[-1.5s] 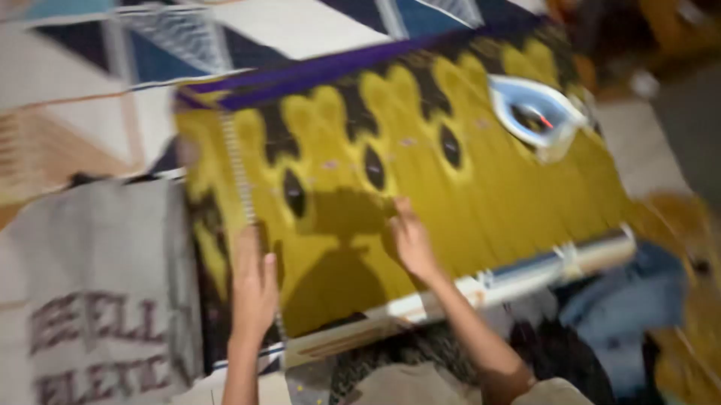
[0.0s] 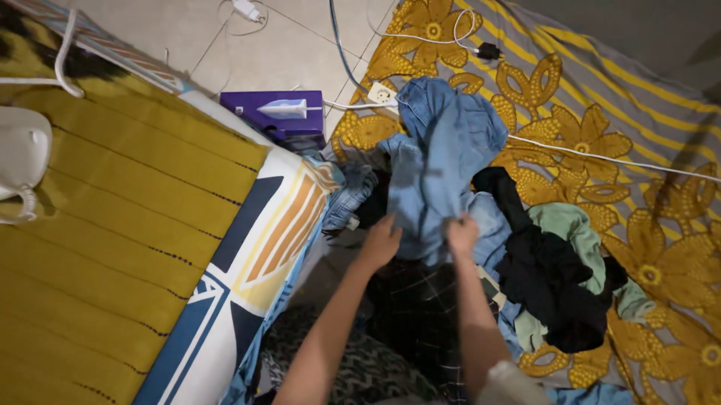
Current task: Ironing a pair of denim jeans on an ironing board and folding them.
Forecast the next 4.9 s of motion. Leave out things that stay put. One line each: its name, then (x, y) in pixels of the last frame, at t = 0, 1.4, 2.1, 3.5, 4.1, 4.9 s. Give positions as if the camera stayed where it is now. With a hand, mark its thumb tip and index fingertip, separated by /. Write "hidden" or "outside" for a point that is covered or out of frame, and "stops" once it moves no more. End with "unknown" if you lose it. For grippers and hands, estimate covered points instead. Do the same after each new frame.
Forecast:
light blue denim jeans: (439, 169) (504, 232) (208, 175) (141, 236) (102, 234) (10, 179)
left hand: (399, 227)/(395, 212) (329, 241)/(365, 174) (102, 247)/(119, 234) (65, 162)/outside outside outside
right hand: (452, 218)/(452, 215) (592, 254)/(662, 245) (267, 209)/(235, 200) (261, 305)/(227, 300) (393, 235)/(395, 193) (492, 94)/(501, 66)

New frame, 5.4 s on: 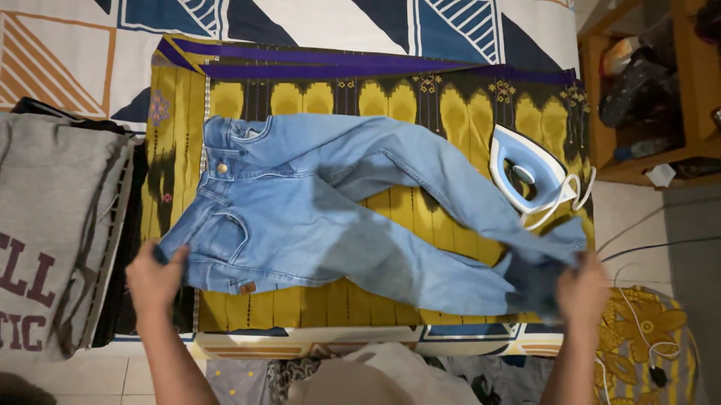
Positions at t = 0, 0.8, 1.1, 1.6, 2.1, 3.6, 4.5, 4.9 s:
light blue denim jeans: (327, 214) (325, 211) (325, 221) (318, 234) (321, 229) (314, 227) (315, 235) (325, 236)
left hand: (186, 248)/(161, 241) (174, 256)/(155, 257) (194, 236)/(171, 232) (123, 216)/(114, 218) (141, 240)/(131, 243) (160, 303)/(117, 313) (276, 214)/(267, 205) (307, 206)/(292, 182)
right hand: (571, 266)/(579, 257) (571, 94)/(591, 62) (618, 206)/(622, 205) (567, 279)/(580, 282) (604, 282)/(620, 282) (640, 252)/(657, 263) (595, 273)/(612, 279) (590, 280)/(607, 289)

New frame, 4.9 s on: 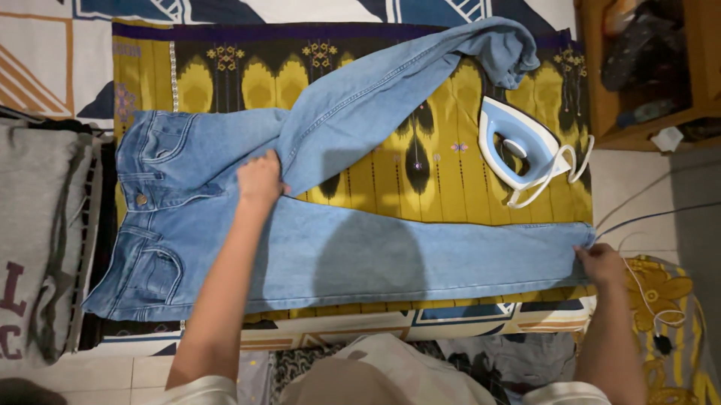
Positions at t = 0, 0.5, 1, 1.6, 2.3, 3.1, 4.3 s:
light blue denim jeans: (310, 219) (291, 213) (301, 216) (305, 213) (293, 206) stops
blue and white clothes iron: (520, 146) (520, 146) (520, 146) (520, 146) (527, 146) (412, 237) (376, 251)
left hand: (289, 189)/(271, 164) (234, 140)/(223, 139) (305, 197)/(293, 196) (309, 206)/(304, 189) (249, 265)/(236, 247) (330, 313)/(336, 299) (120, 320)/(114, 285)
right hand: (573, 246)/(590, 253) (603, 224)/(616, 231) (579, 239)/(589, 249) (602, 204)/(618, 192) (543, 140)/(546, 116) (423, 248)/(420, 230) (380, 266)/(379, 250)

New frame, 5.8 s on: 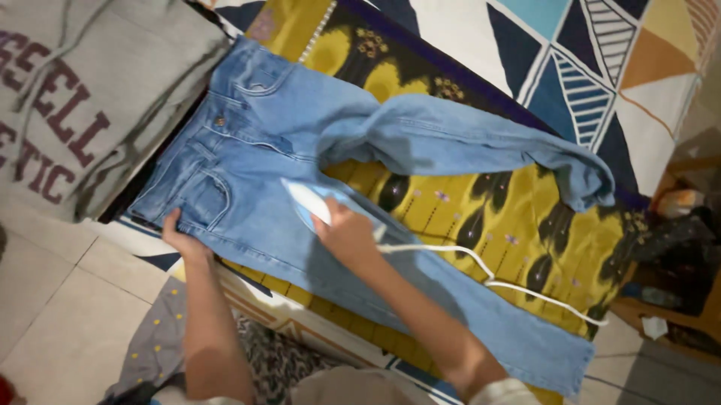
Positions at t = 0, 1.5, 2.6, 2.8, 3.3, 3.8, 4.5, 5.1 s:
blue and white clothes iron: (329, 216) (321, 234) (303, 264) (269, 227) (377, 276) (404, 268) (489, 333) (361, 272)
left hand: (174, 210)/(179, 196) (157, 201)/(169, 186) (150, 191)/(157, 186) (162, 193)/(151, 189) (164, 190)/(151, 183) (211, 209)/(155, 216) (210, 209)/(196, 207) (216, 217)/(198, 200)
right hand: (312, 217)/(326, 205) (315, 238)/(321, 217) (295, 266)/(304, 252) (257, 229)/(267, 217) (366, 279)/(371, 266) (393, 269)/(401, 259) (483, 337)/(489, 324) (346, 280)/(359, 266)

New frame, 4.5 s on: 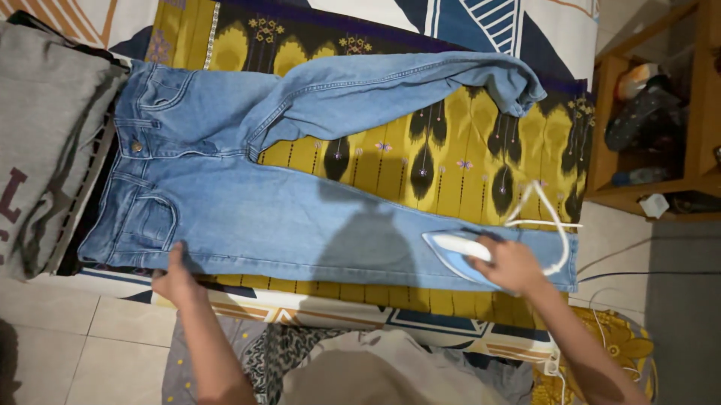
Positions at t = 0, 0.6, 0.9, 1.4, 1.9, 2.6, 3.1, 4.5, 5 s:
blue and white clothes iron: (475, 255) (337, 244) (442, 249) (436, 246) (313, 232) (427, 245) (403, 230) (582, 266) (454, 244)
left hand: (180, 243)/(169, 246) (189, 248)/(166, 238) (193, 244)/(177, 232) stops
right hand: (470, 261)/(473, 249) (324, 256)/(333, 240) (432, 257)/(432, 241) (427, 254)/(430, 242) (289, 240)/(304, 226) (416, 250)/(426, 240) (385, 236)/(389, 224) (573, 261)/(590, 261) (435, 248)/(455, 244)

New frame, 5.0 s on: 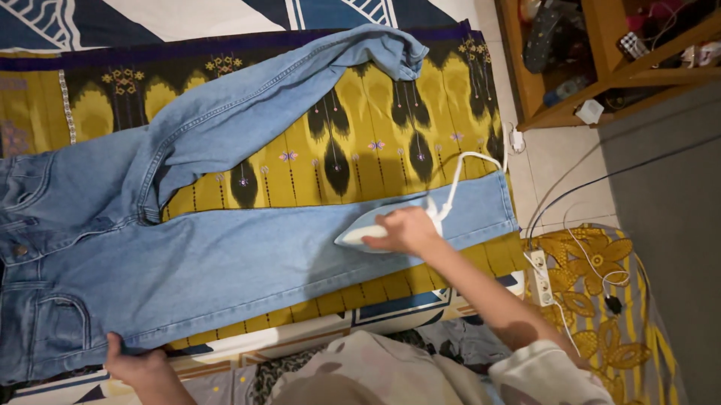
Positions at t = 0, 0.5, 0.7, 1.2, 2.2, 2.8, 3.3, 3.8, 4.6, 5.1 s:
blue and white clothes iron: (385, 228) (486, 205) (464, 213) (295, 259) (241, 271) (296, 274) (190, 267) (229, 279) (117, 278) (145, 311)
left hand: (110, 330)/(113, 317) (110, 331)/(109, 317) (114, 330)/(111, 317) (114, 333)/(102, 325) (124, 339)/(112, 335) (88, 346)/(81, 342) (86, 353)/(77, 344) (89, 348)/(82, 343) (86, 355)/(98, 374) (74, 369)/(77, 369)
right hand: (368, 240)/(388, 228) (477, 208)/(494, 199) (457, 217)/(471, 208) (278, 274)/(292, 256) (221, 284)/(236, 266) (286, 284)/(297, 270) (169, 277)/(185, 263) (211, 292)/(228, 275) (80, 284)/(111, 266) (118, 334)/(138, 311)

